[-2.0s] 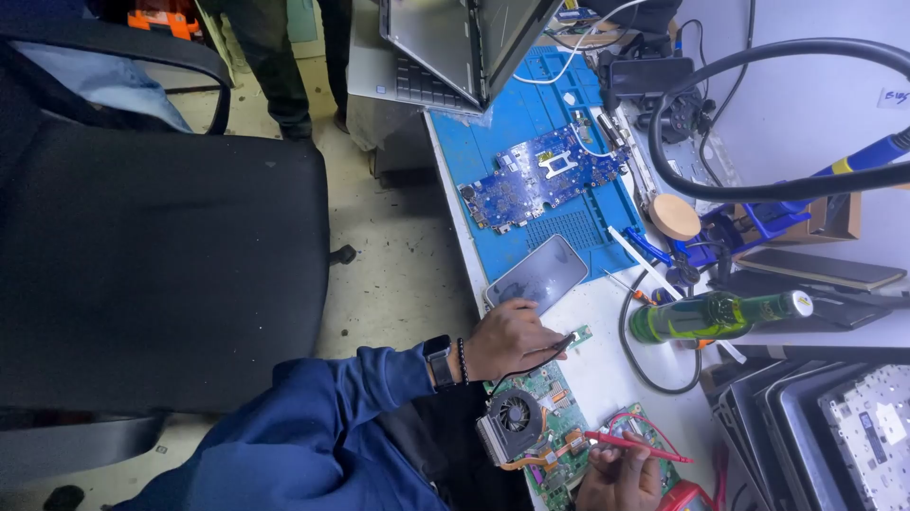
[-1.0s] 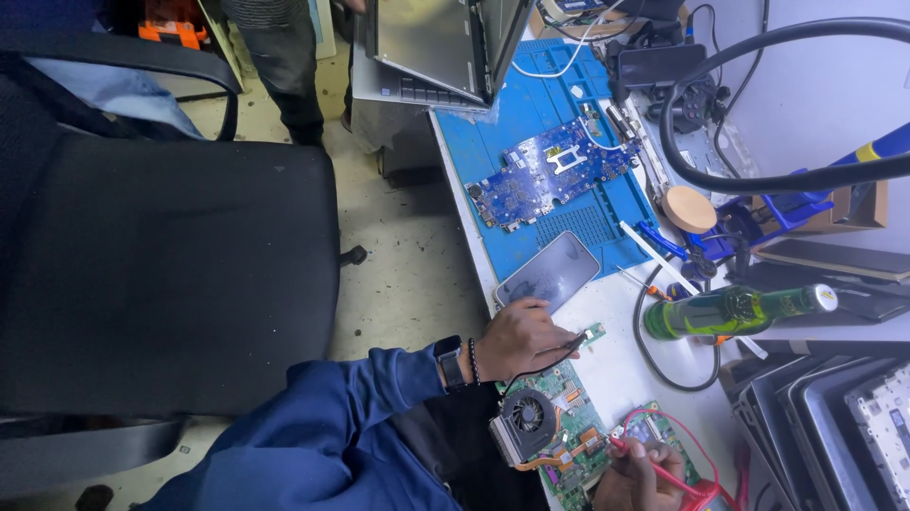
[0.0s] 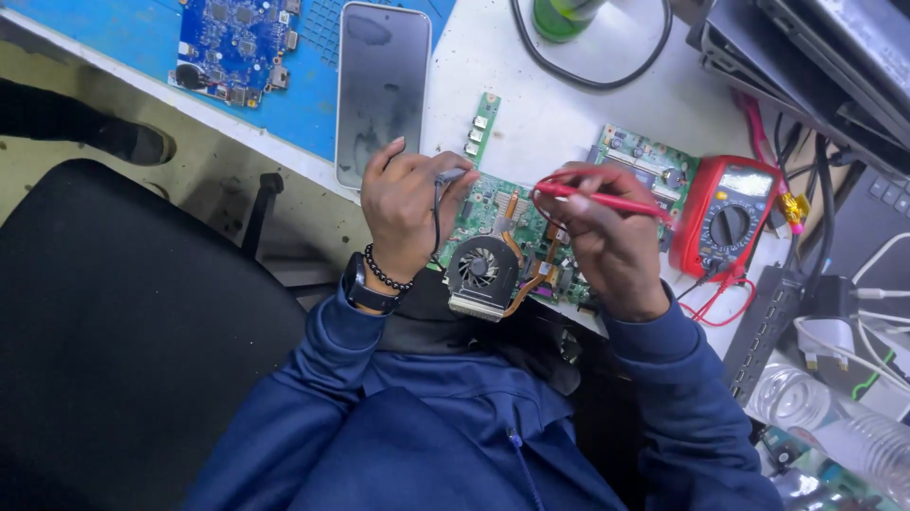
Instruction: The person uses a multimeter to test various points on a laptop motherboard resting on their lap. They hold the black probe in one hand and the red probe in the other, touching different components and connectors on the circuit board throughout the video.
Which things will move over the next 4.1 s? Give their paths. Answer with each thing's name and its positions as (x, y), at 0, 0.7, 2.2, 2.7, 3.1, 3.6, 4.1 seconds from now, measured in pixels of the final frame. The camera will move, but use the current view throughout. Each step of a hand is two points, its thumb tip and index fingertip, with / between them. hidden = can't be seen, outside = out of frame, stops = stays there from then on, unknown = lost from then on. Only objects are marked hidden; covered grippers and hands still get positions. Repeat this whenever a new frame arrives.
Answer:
red multimeter probe: (600, 200) (592, 247) (568, 214) stops
black multimeter probe: (451, 176) (470, 194) (468, 193) (463, 190) (467, 192) (468, 195) (480, 176)
left hand: (474, 169)/(464, 160) (491, 192)/(482, 187) (490, 190)/(486, 185) (492, 192)/(486, 187) (494, 193)/(482, 189) (482, 192)/(475, 196) (492, 186)/(485, 175)
right hand: (574, 198)/(582, 190) (565, 239)/(554, 221) (532, 207)/(539, 203) (531, 207)/(537, 203) (532, 206)/(538, 200) (524, 212)/(533, 205) (530, 205)/(536, 203)

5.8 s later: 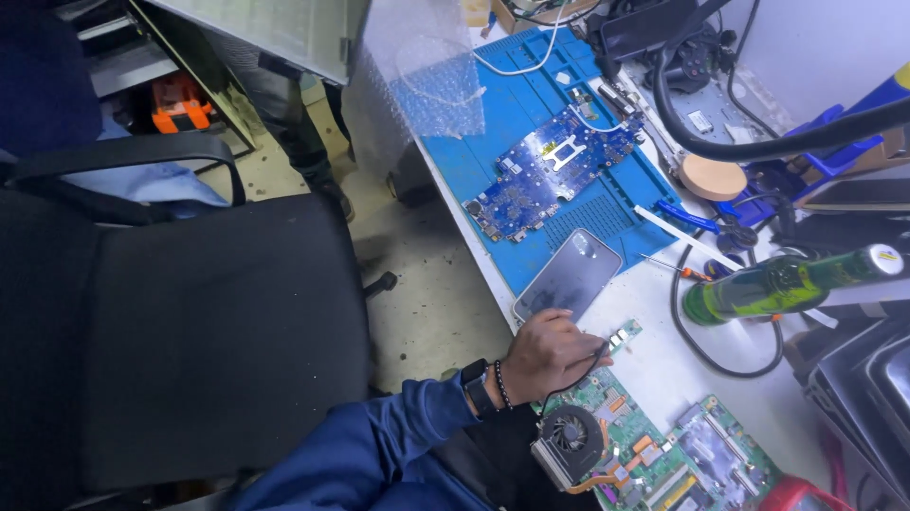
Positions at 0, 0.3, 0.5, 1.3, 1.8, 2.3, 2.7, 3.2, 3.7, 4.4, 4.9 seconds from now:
red multimeter probe: hidden hidden hidden (772, 362) (751, 414) (760, 447) (773, 487) (763, 507) stops
black multimeter probe: (601, 349) (611, 349) (615, 349) (513, 243) (547, 271) (609, 318) (619, 345) (617, 356) stops
left hand: (610, 354)/(607, 346) (611, 354)/(610, 345) (620, 361)/(616, 345) (541, 263)/(532, 258) (585, 276)/(569, 264) (642, 325)/(631, 316) (650, 354)/(639, 345) (645, 366)/(637, 356) stops

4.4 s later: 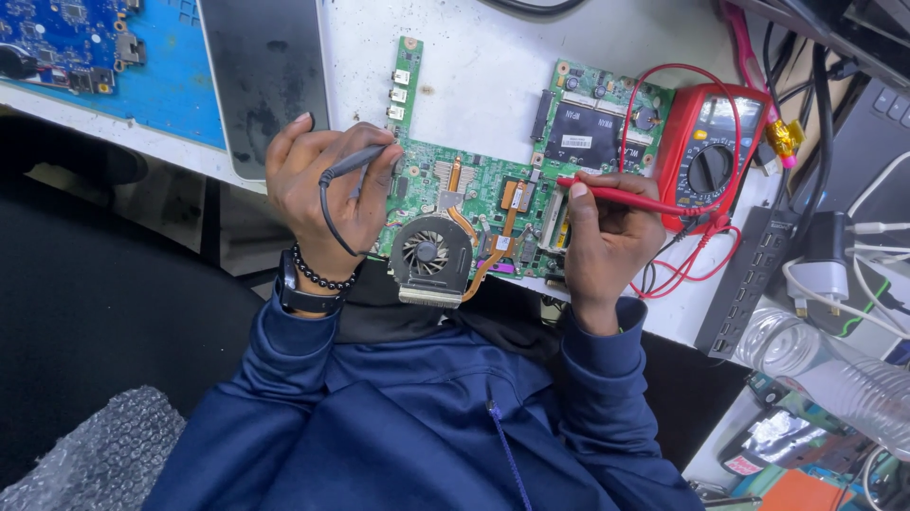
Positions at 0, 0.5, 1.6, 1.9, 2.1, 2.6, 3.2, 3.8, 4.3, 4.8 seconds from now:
red multimeter probe: (621, 196) (622, 199) (620, 199) (620, 199) (621, 198) (619, 199) (599, 182) (592, 170) stops
right hand: (579, 181)/(592, 179) (580, 183)/(591, 182) (578, 182)/(589, 181) (579, 181)/(590, 179) (578, 183)/(589, 182) (578, 183)/(589, 182) (556, 167)/(571, 164) (551, 171)/(556, 158) stops

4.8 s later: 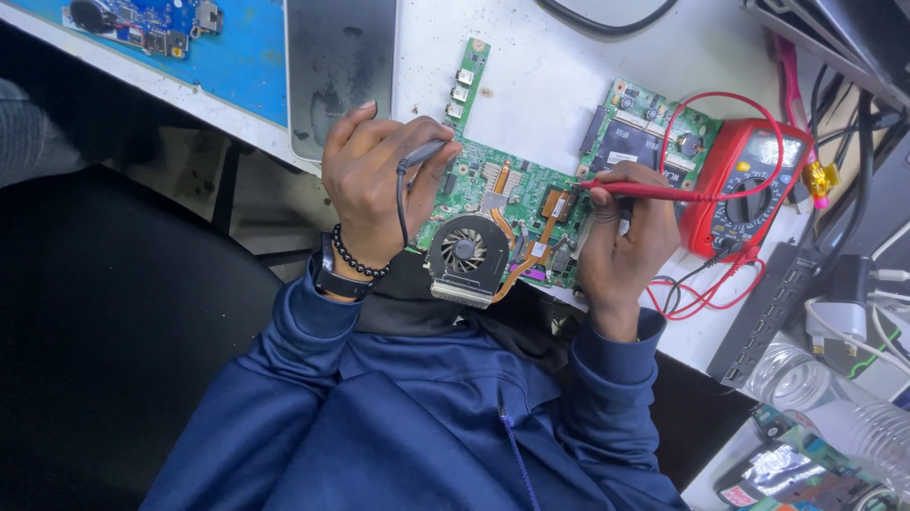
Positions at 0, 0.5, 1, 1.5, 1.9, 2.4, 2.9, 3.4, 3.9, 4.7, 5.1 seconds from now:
red multimeter probe: (643, 190) (643, 191) (641, 190) (643, 191) (643, 190) (642, 192) (642, 192) (647, 194) (643, 193) (619, 214) (599, 212)
right hand: (601, 181)/(606, 172) (599, 181)/(606, 172) (600, 181)/(607, 172) (599, 181)/(606, 172) (601, 181)/(607, 173) (595, 181)/(605, 173) (596, 181)/(606, 173) (606, 183)/(612, 175) (601, 184)/(606, 175) (572, 206)/(594, 196) (555, 206)/(571, 205)

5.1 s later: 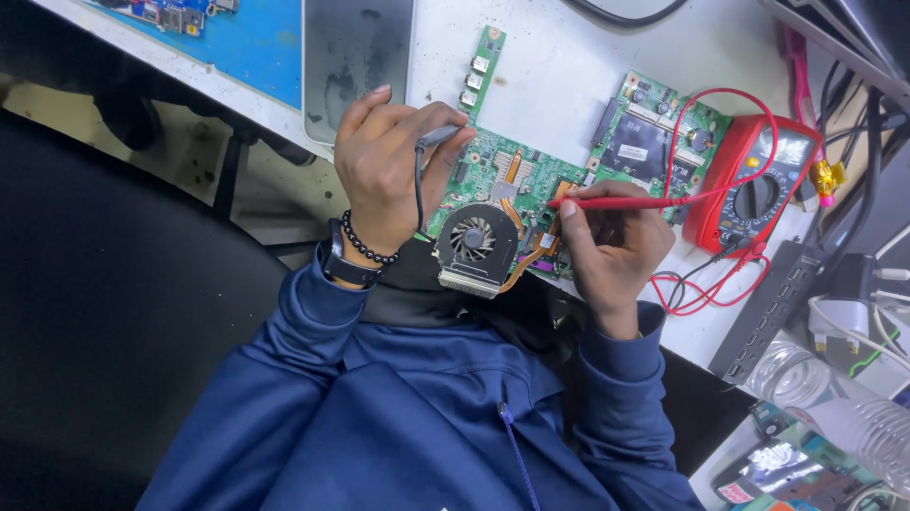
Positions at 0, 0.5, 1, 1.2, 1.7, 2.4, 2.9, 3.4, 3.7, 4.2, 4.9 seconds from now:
red multimeter probe: (611, 203) (620, 203) (579, 197) (570, 173) (546, 164) (580, 148) (559, 159) (558, 159) (558, 160) (560, 159) (553, 164)
right hand: (568, 196)/(583, 195) (569, 194)/(586, 194) (549, 197)/(549, 193) (537, 175)/(539, 162) (509, 169)/(511, 169) (544, 147)/(546, 158) (521, 157)/(528, 159) (519, 155)/(527, 161) (519, 159)/(529, 160) (520, 158)/(526, 163) (514, 162)/(519, 166)

